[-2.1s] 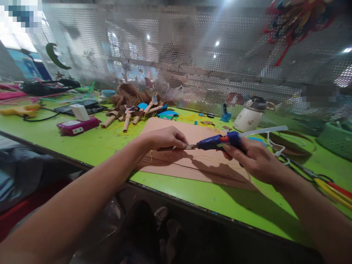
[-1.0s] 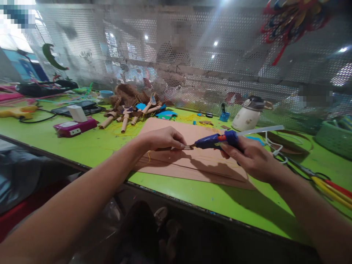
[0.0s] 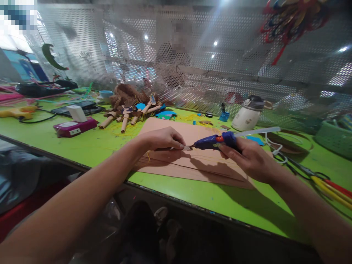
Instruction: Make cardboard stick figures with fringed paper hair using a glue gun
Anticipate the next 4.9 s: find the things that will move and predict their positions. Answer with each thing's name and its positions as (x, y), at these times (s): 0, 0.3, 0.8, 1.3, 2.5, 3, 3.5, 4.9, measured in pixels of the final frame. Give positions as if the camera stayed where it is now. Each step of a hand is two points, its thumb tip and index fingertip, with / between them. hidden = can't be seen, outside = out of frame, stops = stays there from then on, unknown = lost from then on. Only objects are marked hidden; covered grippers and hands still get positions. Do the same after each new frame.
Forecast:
blue hot glue gun: (217, 142) (218, 142) (222, 137) (220, 138) stops
right hand: (221, 148)/(226, 155) (222, 149)/(226, 155) (228, 143)/(230, 152) (224, 145)/(226, 153) (225, 144)/(227, 149) (224, 144)/(230, 151) stops

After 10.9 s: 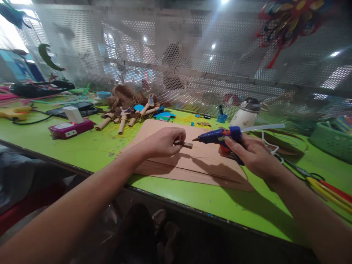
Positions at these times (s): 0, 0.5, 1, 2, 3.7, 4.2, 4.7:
bunch of yellow strings: hidden hidden hidden (201, 118) (200, 124) (194, 122) (188, 120)
right hand: (225, 140)/(224, 151) (226, 141)/(222, 149) (229, 138)/(225, 144) (226, 143)/(228, 134) (194, 119)/(195, 116) unknown

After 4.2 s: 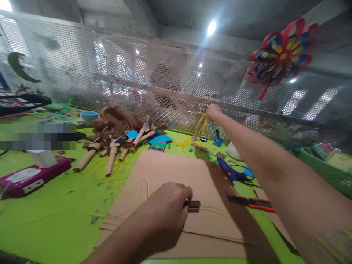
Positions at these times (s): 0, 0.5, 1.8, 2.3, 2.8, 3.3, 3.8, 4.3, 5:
small rolled cardboard tube: (193, 205) (195, 198) (203, 200) (196, 208) (194, 213) (195, 218) (194, 218) (193, 217) (193, 213)
flat cardboard strip: hidden hidden (219, 253) (219, 253) (219, 253) (219, 253) (219, 253) (219, 253) (211, 253)
long yellow thread: (140, 191) (143, 187) (223, 223) (218, 220) (217, 219) (219, 223) (209, 223) (204, 220) hidden
left hand: (186, 204)/(187, 213) (187, 201)/(191, 203) (202, 207)/(206, 199) (191, 213)/(187, 210) (193, 216)/(186, 214) (196, 220)/(187, 221) (197, 221)/(187, 221) (199, 223)/(185, 220) (193, 217)/(185, 213)

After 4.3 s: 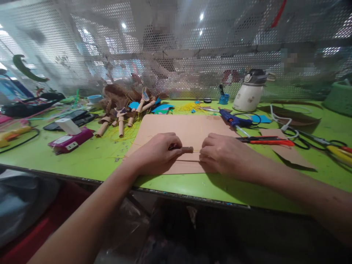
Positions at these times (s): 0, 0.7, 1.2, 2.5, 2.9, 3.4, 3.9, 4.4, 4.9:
flat cardboard strip: (193, 158) (192, 157) (191, 156) (189, 149) (190, 148) (190, 149) stops
left hand: (190, 151)/(181, 154) (186, 149)/(181, 151) (184, 150)/(181, 150) (181, 150)/(183, 155) (180, 150)/(183, 151) (181, 152)/(182, 154) (182, 151)/(183, 153) stops
right hand: (203, 160)/(211, 165) (199, 158)/(205, 161) (199, 155)/(203, 159) (199, 146)/(201, 150) (198, 146)/(201, 150) (192, 146)/(194, 151) (193, 146)/(195, 148) (194, 149)/(197, 150) (198, 152)/(196, 154)

